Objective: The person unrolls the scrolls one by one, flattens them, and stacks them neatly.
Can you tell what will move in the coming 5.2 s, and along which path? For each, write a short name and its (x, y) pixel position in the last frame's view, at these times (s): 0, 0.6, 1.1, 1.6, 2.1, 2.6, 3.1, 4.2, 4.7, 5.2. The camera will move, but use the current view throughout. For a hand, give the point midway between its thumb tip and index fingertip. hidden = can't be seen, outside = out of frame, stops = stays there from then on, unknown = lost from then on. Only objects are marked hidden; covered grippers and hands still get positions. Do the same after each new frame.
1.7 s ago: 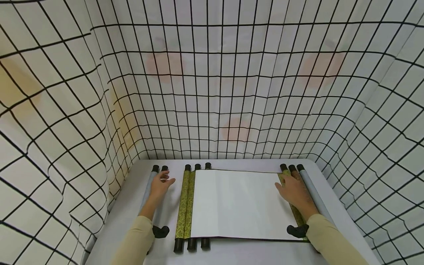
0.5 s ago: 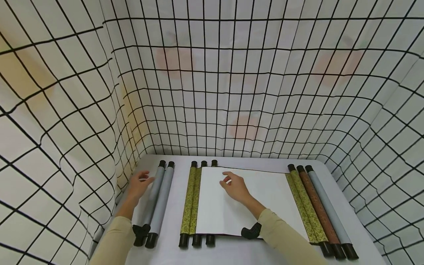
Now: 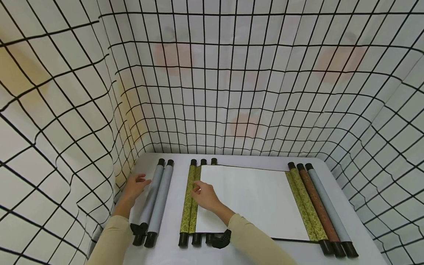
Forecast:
gray-blue scroll with black end caps: (156, 199) (156, 199) (156, 198) (157, 198) (157, 197) (160, 192) (165, 190) (185, 180) (199, 174) (206, 172)
left hand: (151, 177) (154, 183) (156, 187) (157, 188) (158, 187) (160, 181) (163, 178) (183, 169) (197, 163) (204, 160)
right hand: (193, 186) (169, 201) (164, 212) (162, 212) (162, 211) (166, 203) (174, 200) (194, 190) (207, 183) (211, 179)

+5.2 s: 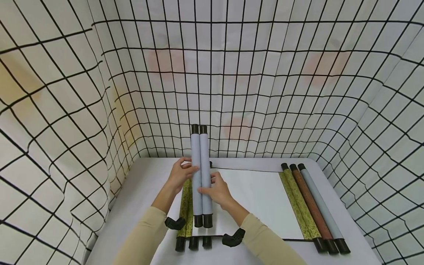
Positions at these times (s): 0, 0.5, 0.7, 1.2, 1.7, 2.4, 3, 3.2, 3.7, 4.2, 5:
gray-blue scroll with black end caps: (201, 174) (206, 174) (208, 174) (208, 174) (212, 174) (212, 175) (213, 176) (213, 177) (214, 177) stops
right hand: (206, 182) (213, 181) (216, 179) (214, 177) (221, 176) (222, 175) (226, 174) (226, 175) (227, 176) (233, 174) (235, 174)

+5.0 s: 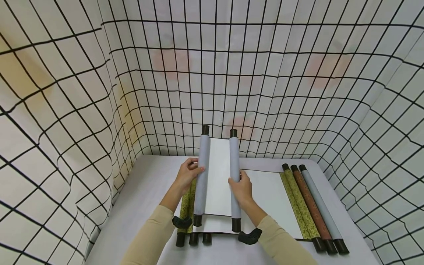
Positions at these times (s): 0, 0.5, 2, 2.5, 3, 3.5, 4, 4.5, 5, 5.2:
left hand: (206, 163) (206, 164) (202, 163) (200, 164) stops
right hand: (236, 173) (236, 171) (244, 168) (241, 167) (247, 170) (249, 168) (251, 166) stops

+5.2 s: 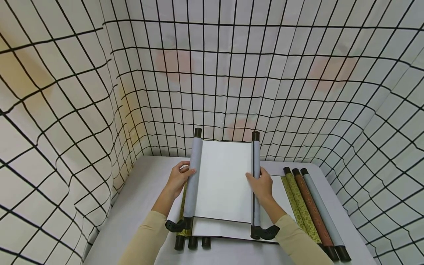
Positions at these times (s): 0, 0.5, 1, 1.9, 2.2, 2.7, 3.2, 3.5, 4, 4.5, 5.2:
gray-blue scroll with black end caps: (225, 180) (224, 180) (226, 180) (230, 182) (231, 182) (232, 182) (234, 181) stops
right hand: (255, 169) (259, 168) (258, 168) (267, 167) (268, 167) (270, 167) (274, 168) (275, 167) (277, 168) (278, 167) (280, 169)

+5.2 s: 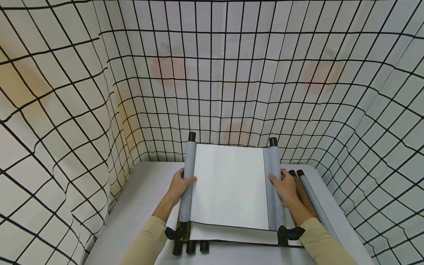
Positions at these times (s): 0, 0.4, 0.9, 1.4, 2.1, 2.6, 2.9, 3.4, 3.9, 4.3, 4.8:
left hand: (196, 172) (194, 172) (192, 169) (193, 172) (189, 172) (187, 173) (185, 173) (185, 172) (185, 172) (186, 172) (181, 171)
right hand: (275, 171) (276, 170) (279, 169) (279, 170) (280, 171) (280, 171) (280, 171) (282, 170) (284, 172) stops

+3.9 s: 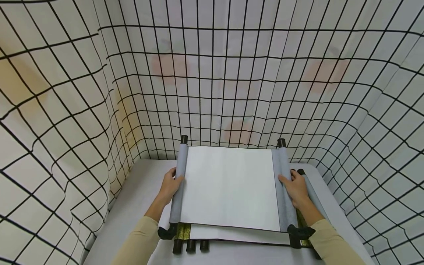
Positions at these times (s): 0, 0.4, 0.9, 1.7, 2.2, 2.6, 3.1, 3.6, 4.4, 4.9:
left hand: (186, 171) (186, 171) (181, 170) (181, 172) (178, 174) (178, 172) (178, 170) (176, 171) (177, 173) (172, 173)
right hand: (285, 171) (286, 171) (286, 171) (287, 172) (289, 172) (292, 174) stops

